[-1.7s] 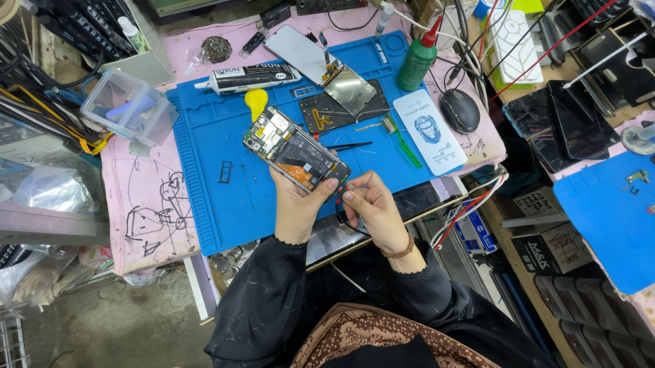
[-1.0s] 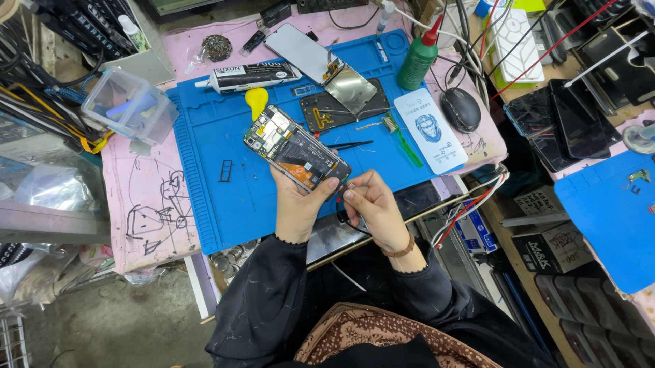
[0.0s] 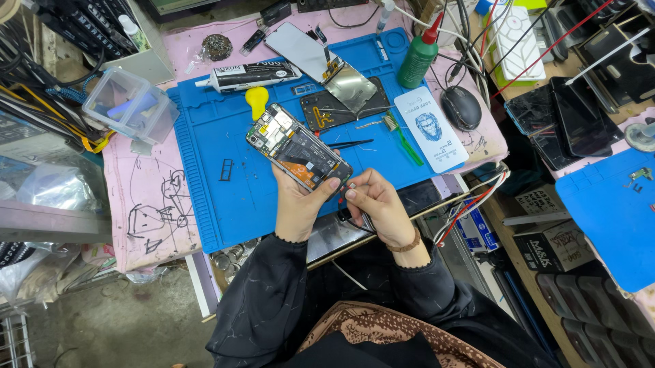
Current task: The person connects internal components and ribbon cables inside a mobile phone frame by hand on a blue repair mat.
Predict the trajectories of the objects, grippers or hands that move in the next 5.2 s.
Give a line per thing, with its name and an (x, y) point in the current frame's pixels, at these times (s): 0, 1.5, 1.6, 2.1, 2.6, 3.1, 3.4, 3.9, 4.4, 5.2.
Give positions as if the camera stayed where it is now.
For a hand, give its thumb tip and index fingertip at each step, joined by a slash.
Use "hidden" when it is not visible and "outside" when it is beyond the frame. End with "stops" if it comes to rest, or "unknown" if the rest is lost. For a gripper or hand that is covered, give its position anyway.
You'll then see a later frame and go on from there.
opened phone frame with battery: (299, 150) (294, 149) (294, 149) (297, 152) (302, 153) (308, 151) (303, 148) (295, 146) (291, 147) (338, 156)
black cable with red connector: (343, 195) (341, 190) (341, 191) (343, 191) (346, 198) (348, 199) (351, 215) (317, 245) stops
left hand: (337, 181)/(298, 142) (335, 176)/(294, 143) (335, 176)/(294, 143) (327, 171)/(297, 148) (329, 174)/(300, 142) (331, 173)/(303, 138) (326, 171)/(298, 136) (295, 157)/(287, 136) (288, 163)/(283, 141) (214, 162)/(233, 132)
right hand: (350, 190)/(351, 189) (347, 188)/(350, 184) (347, 188)/(350, 184) (349, 189)/(350, 183) (354, 193)/(353, 190) (356, 195)/(355, 191) (357, 211)/(349, 204) (355, 225)/(350, 214) (311, 188)/(316, 153) (358, 188)/(355, 153)

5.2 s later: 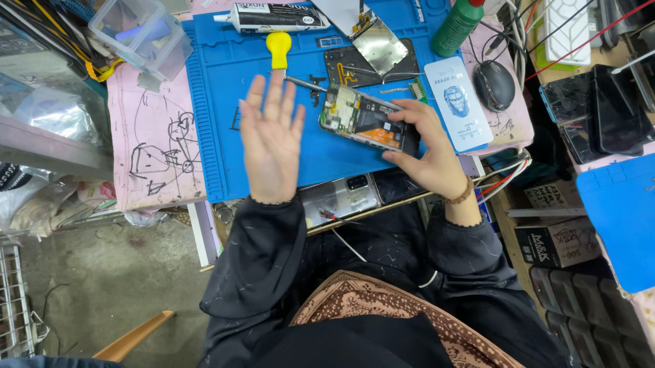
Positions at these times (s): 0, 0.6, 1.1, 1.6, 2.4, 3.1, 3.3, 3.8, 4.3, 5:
opened phone frame with battery: (369, 121) (344, 143) (342, 136) stops
small black metal bracket: (315, 89) (315, 89) (315, 89) (315, 89) (315, 89) (306, 74) (295, 72) (300, 65) (299, 76) (309, 106)
left hand: (239, 107)/(262, 76) (225, 106)/(232, 108) (273, 143)/(252, 108) (308, 96)/(296, 69) (324, 99)/(316, 99) (287, 65)/(287, 69) (276, 70)/(276, 72) (288, 83)/(288, 84) (300, 87)/(286, 61) (305, 102)/(301, 89)
right hand: (386, 158)/(391, 119) (367, 170)/(356, 137) (355, 188)/(368, 120) (381, 70)/(377, 51) (379, 57)/(374, 52) (369, 57)/(364, 54) (332, 73)/(324, 55) (317, 63)/(310, 46) (319, 71)/(309, 64) (311, 88)/(306, 81)

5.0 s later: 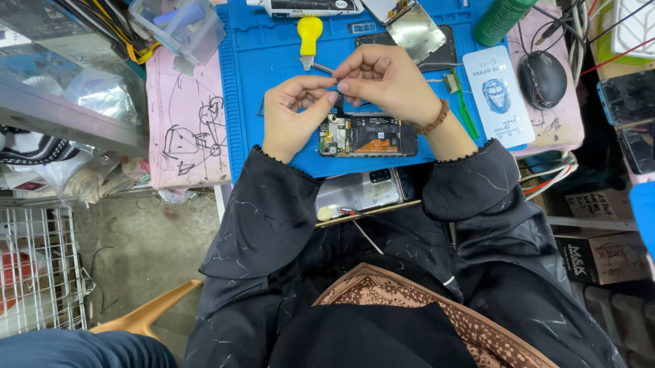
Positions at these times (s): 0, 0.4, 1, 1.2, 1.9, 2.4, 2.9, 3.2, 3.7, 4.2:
small black metal bracket: (339, 101) (328, 118) (327, 103) (333, 108) (338, 110) (332, 123) (332, 124) stops
left hand: (334, 98)/(332, 84) (318, 122)/(317, 110) (317, 120)/(303, 92) (315, 117)/(303, 96) (315, 117)/(311, 106) (326, 133)/(319, 113) (327, 139)/(320, 112) stops
right hand: (342, 85)/(338, 77) (335, 112)/(332, 105) (344, 97)/(351, 92) (347, 117)/(339, 99) (342, 115)/(347, 107) (337, 127)/(340, 120) (337, 126)/(338, 118) (333, 128)/(334, 120) (334, 123)/(335, 117) (334, 122)/(334, 115)

